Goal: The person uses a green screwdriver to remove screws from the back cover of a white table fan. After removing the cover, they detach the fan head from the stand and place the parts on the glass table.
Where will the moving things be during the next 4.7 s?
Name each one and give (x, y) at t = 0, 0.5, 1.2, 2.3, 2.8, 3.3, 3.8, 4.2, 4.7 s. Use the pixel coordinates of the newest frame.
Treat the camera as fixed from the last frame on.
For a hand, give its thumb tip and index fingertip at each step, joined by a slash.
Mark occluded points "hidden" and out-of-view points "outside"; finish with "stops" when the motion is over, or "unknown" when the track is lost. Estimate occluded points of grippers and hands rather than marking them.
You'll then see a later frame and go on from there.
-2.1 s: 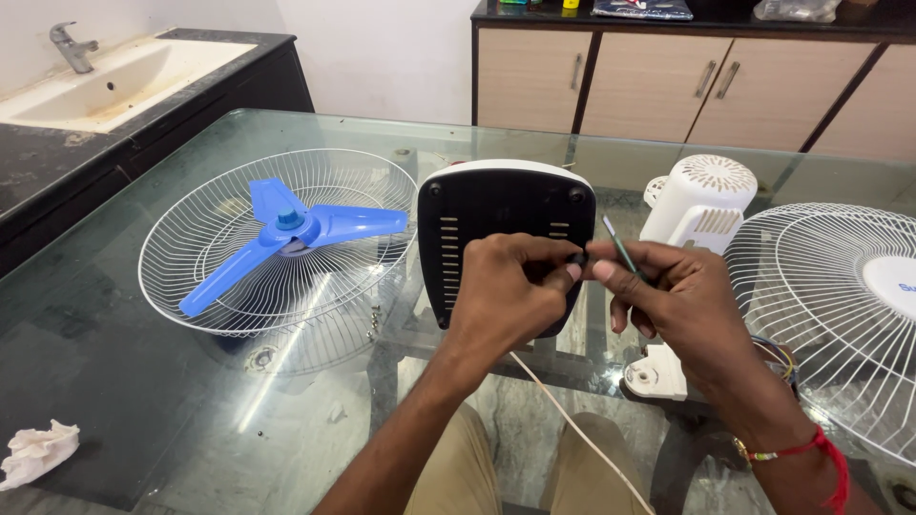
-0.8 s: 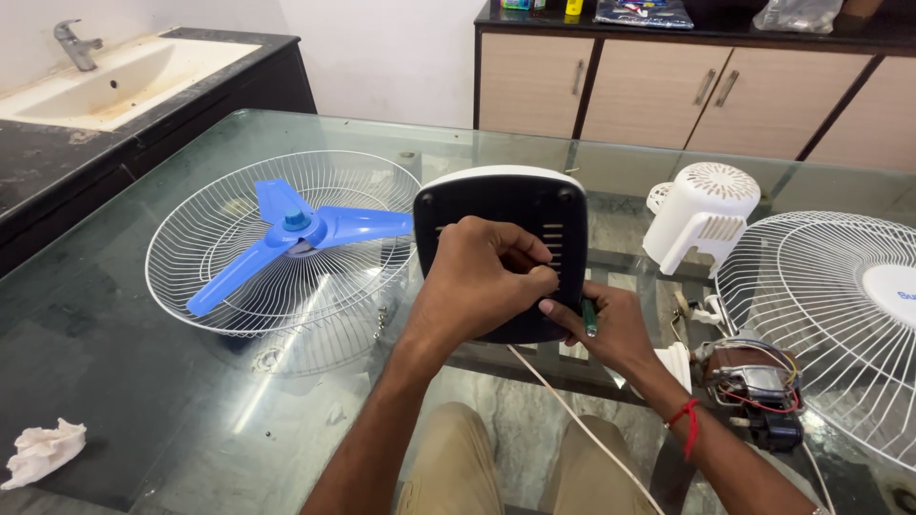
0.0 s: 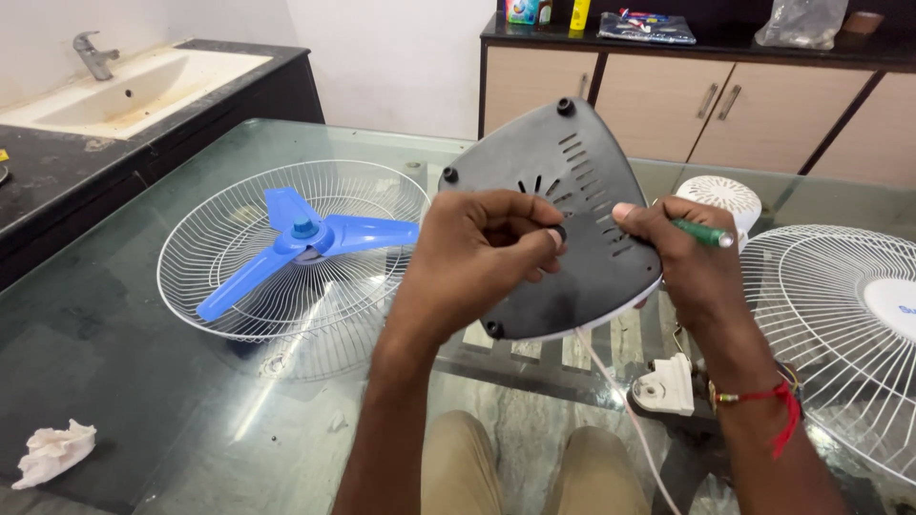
fan base with black bottom cover: (547, 222) (534, 245) (538, 248) (530, 255) (526, 257) (525, 258) (532, 249) (517, 258) (514, 249)
green screwdriver: (696, 230) (687, 259) (687, 263) (667, 270) (663, 270) (660, 271) (671, 263) (676, 291) (660, 266)
small black rubber foot with screw: (560, 233) (616, 271) (624, 293) hidden hidden hidden hidden hidden hidden
left hand: (551, 238)/(557, 225) (612, 279)/(615, 260) (613, 296)/(618, 272) (606, 314)/(613, 289) (604, 316)/(611, 294) (616, 311)/(612, 296) (632, 300)/(616, 277) (718, 315)/(708, 260) (668, 252)/(661, 224)
right hand: (626, 211)/(630, 246) (623, 231)/(630, 268) (618, 233)/(631, 273) (601, 246)/(621, 280) (596, 247)/(619, 283) (595, 248)/(620, 283) (607, 239)/(618, 272) (609, 265)/(610, 261) (632, 251)/(637, 188)

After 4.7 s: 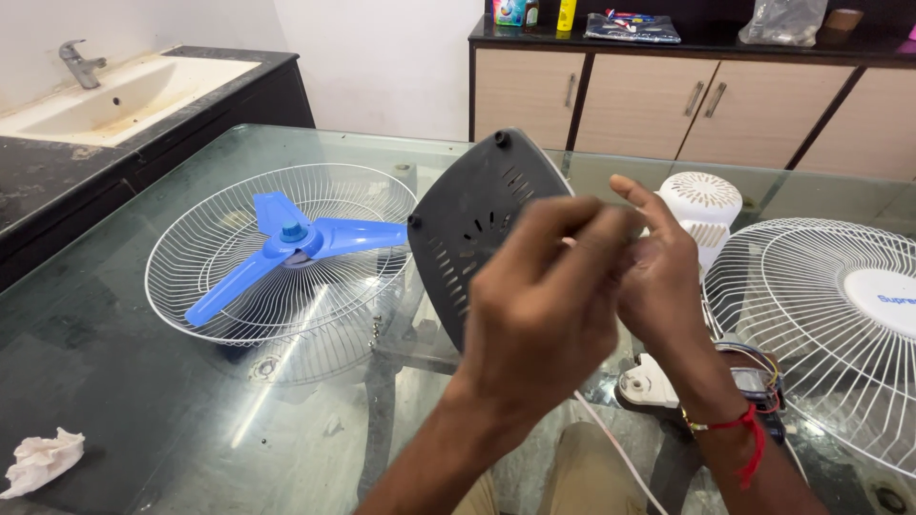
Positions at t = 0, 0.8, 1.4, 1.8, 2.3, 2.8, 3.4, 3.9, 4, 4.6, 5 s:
fan base with black bottom cover: (494, 246) (576, 193) (546, 198) (535, 199) (531, 200) stops
green screwdriver: (632, 259) (594, 211) (582, 213) (586, 224) (586, 225) (588, 226) (594, 229) (601, 235) stops
left hand: (634, 245)/(626, 217) (602, 228)/(592, 183) (587, 212)/(571, 155) (597, 230)/(583, 170) (585, 224)/(586, 157) (573, 224)/(585, 151) (580, 226)/(600, 165) (579, 236)/(613, 175) (584, 236)/(618, 178) (587, 235)/(614, 180) (590, 240)/(631, 179)
right hand: (609, 246)/(613, 184) (661, 208)/(652, 210) (634, 213)/(639, 220) (624, 220)/(628, 223) (617, 216)/(623, 222) (613, 219)/(619, 224) (622, 210)/(609, 219) (629, 209)/(621, 227) (630, 216)/(614, 223) (636, 200)/(620, 225) (622, 218)/(598, 210)

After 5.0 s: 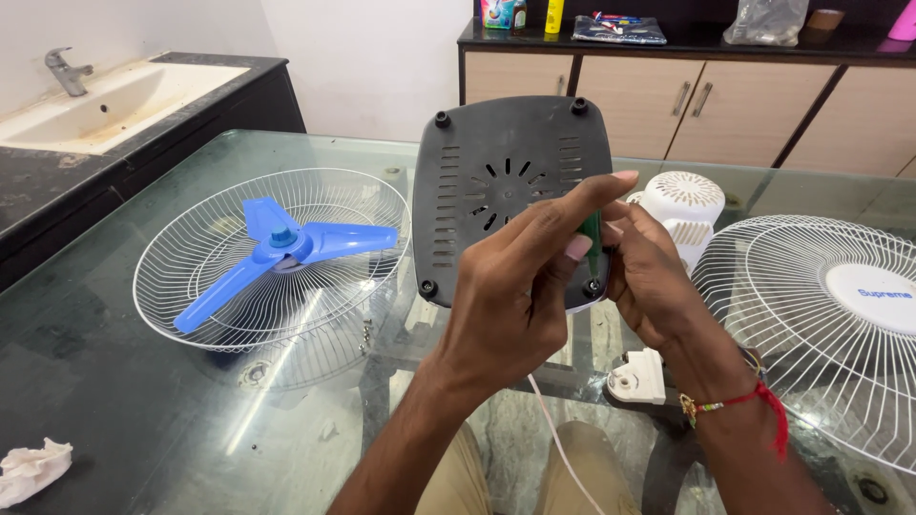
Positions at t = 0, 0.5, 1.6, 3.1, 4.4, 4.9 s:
green screwdriver: (591, 236) (588, 235) (586, 235) (604, 238) (584, 238) (573, 235)
left hand: (577, 238)/(615, 176) (584, 237)/(614, 198) (587, 238)/(597, 192) (617, 255)/(617, 196) (584, 242)/(588, 195) (584, 238)/(578, 187)
right hand: (611, 215)/(586, 208) (606, 222)/(598, 222) (609, 224)/(592, 221) (608, 209)/(577, 215) (601, 227)/(593, 234) (603, 226)/(591, 233)

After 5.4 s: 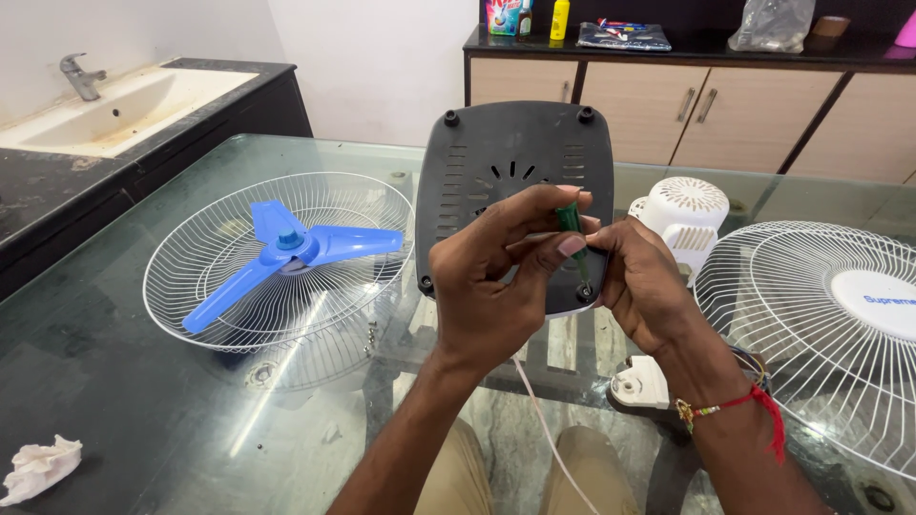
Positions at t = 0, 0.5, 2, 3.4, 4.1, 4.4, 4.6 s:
left hand: (576, 239)/(568, 192) (576, 238)/(570, 191) (601, 258)/(594, 196) (600, 262)/(591, 200) (577, 257)/(600, 194) (575, 255)/(595, 203) (579, 252)/(593, 201)
right hand: (604, 231)/(595, 234) (605, 230)/(598, 233) (604, 229)/(596, 236) (601, 232)/(592, 236) (611, 216)/(571, 218) (604, 226)/(572, 224) (603, 229)/(579, 231)

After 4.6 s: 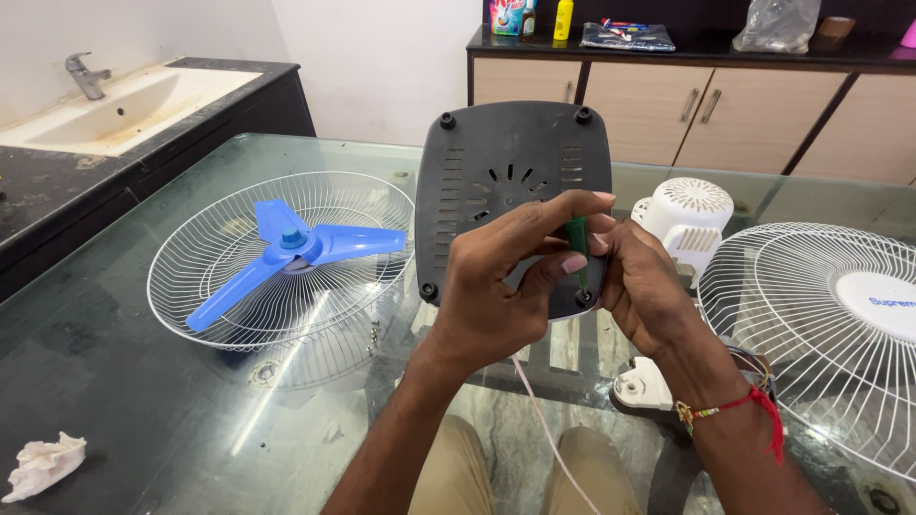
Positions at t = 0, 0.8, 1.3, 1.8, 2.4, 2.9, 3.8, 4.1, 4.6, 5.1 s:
green screwdriver: (578, 245) (576, 248) (571, 247) (573, 249) (585, 261) (586, 260) (583, 251) (586, 252) (591, 255) (596, 257)
left hand: (585, 253)/(599, 202) (596, 264)/(603, 208) (581, 260)/(599, 208) (576, 260)/(597, 214) (606, 279)/(618, 241) (593, 279)/(612, 211) (593, 263)/(589, 209) (587, 263)/(590, 218) (602, 269)/(601, 220) (605, 276)/(604, 223)
right hand: (611, 230)/(586, 232) (614, 220)/(588, 234) (618, 212)/(582, 224) (603, 218)/(579, 215) (607, 226)/(584, 230) (606, 231)/(583, 242) (601, 232)/(593, 243) (603, 233)/(584, 239) (611, 227)/(582, 235) (610, 230)/(581, 228)

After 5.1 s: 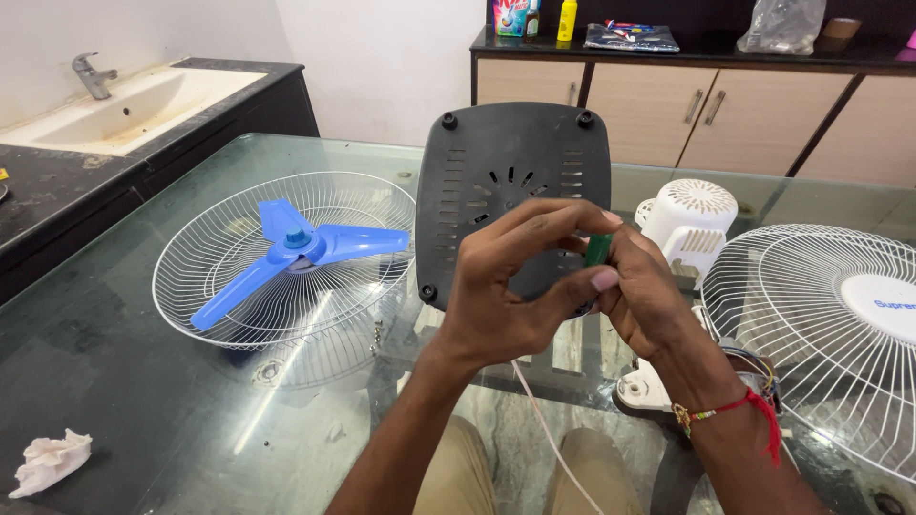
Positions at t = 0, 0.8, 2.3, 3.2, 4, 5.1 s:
green screwdriver: (597, 256) (594, 263) (603, 271) (587, 252) (592, 264) (600, 278)
left hand: (606, 275)/(606, 222) (595, 273)/(608, 229) (620, 299)/(620, 245) (582, 262)/(594, 213) (606, 282)/(606, 236) (605, 294)/(612, 246)

